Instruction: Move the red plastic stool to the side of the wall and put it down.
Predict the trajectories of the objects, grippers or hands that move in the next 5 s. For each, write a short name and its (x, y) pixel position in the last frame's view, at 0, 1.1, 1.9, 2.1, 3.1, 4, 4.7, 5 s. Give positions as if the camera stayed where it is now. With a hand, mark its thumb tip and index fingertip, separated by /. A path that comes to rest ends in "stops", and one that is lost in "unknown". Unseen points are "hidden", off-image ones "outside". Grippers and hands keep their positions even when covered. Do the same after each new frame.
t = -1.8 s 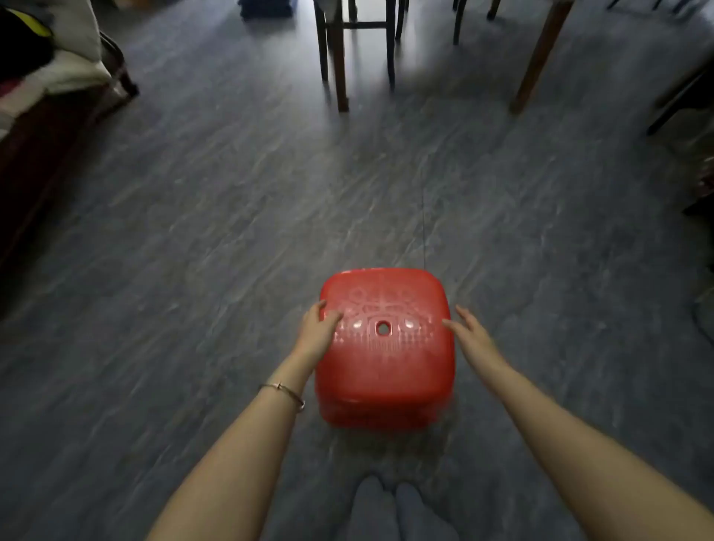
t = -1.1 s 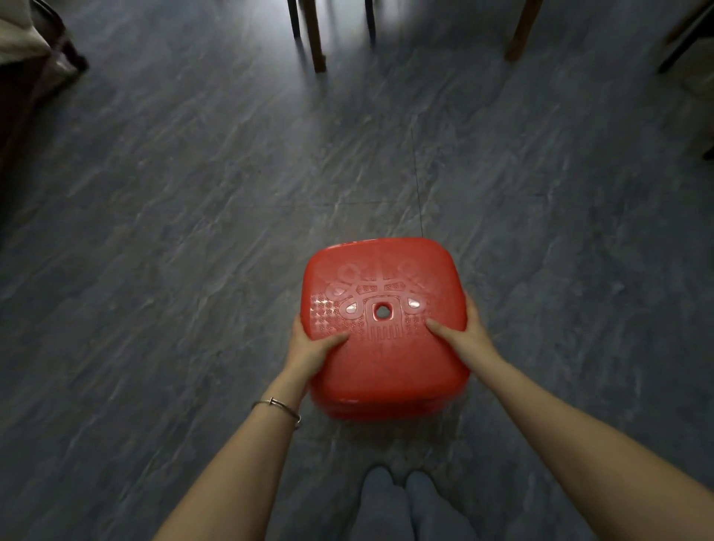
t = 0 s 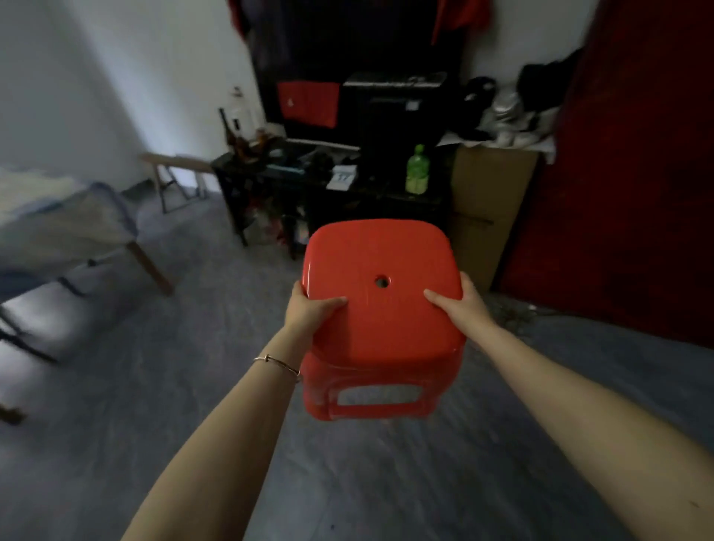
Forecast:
red plastic stool: (383, 310) outside outside outside outside outside outside hidden
left hand: (347, 300)/(318, 285) outside outside outside outside outside outside outside
right hand: (421, 292)/(444, 272) outside outside outside outside outside outside outside

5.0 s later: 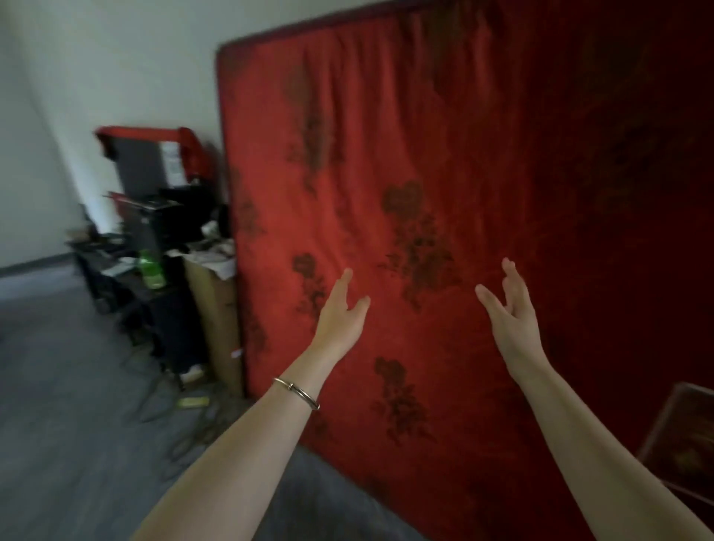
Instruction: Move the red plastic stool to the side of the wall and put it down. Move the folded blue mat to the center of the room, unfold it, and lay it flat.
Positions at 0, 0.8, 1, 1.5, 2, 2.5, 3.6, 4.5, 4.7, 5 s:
left hand: (366, 297)/(350, 268) outside outside outside outside outside outside outside outside outside
right hand: (479, 286)/(506, 255) outside outside outside outside outside outside outside outside outside

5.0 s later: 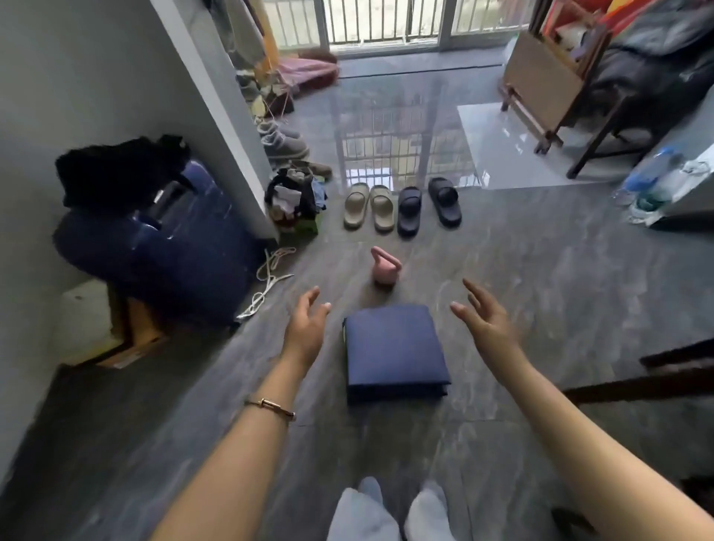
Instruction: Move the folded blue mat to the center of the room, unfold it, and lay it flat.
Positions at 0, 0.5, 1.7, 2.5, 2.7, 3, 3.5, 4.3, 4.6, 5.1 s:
blue and green foldable mat: (394, 351) (394, 351) (411, 304) hidden hidden hidden hidden hidden hidden hidden
left hand: (325, 303)/(318, 287) (367, 327)/(351, 319) (376, 298)/(363, 302) outside unknown
right hand: (447, 301)/(461, 274) (423, 326)/(435, 313) (445, 301)/(456, 298) unknown

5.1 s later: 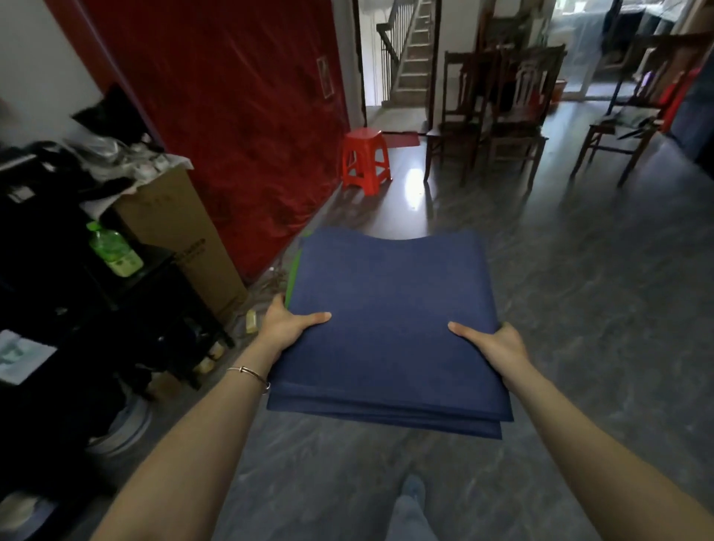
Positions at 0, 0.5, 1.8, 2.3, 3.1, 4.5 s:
blue and green foldable mat: (390, 327) (363, 285) (363, 337) (358, 332) (432, 326) (559, 399)
left hand: (334, 312)/(300, 295) (334, 278)/(323, 269) (346, 323)/(340, 319) (365, 303)/(364, 296) (520, 299)/(522, 289) (686, 451)/(681, 434)
right hand: (448, 326)/(467, 330) (390, 283)/(407, 289) (376, 335)/(391, 331) (352, 321)/(360, 304) (516, 324)/(516, 310) (688, 464)/(712, 473)

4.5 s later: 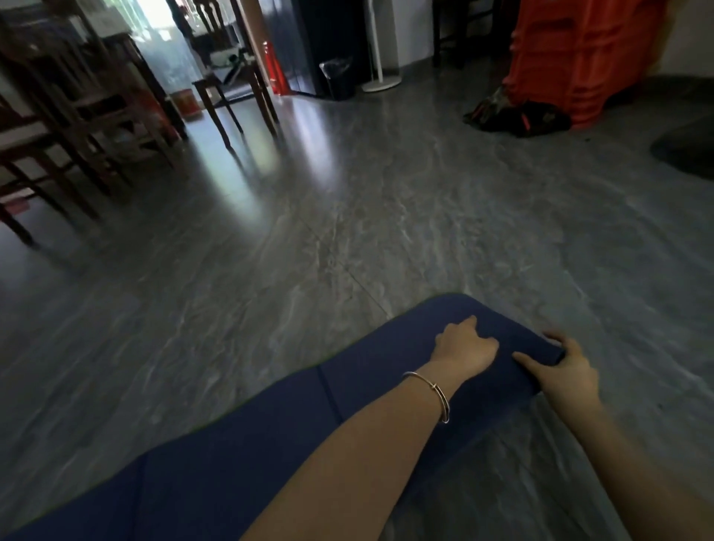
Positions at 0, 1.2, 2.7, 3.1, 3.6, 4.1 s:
blue and green foldable mat: (284, 441) (237, 496) outside outside outside outside
left hand: (495, 339)/(467, 315) (198, 469)/(164, 437) outside outside outside unknown
right hand: (514, 356)/(542, 338) (254, 416)/(267, 391) outside outside outside outside

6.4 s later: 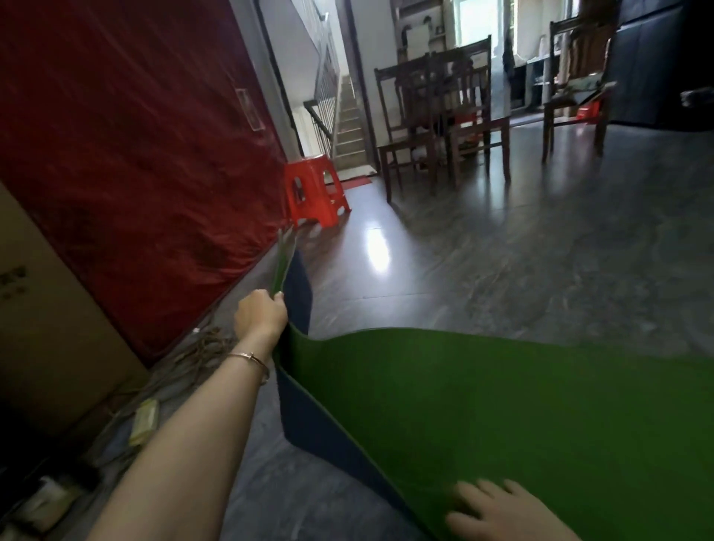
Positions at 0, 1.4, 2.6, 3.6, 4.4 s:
blue and green foldable mat: hidden (367, 481) (453, 516) stops

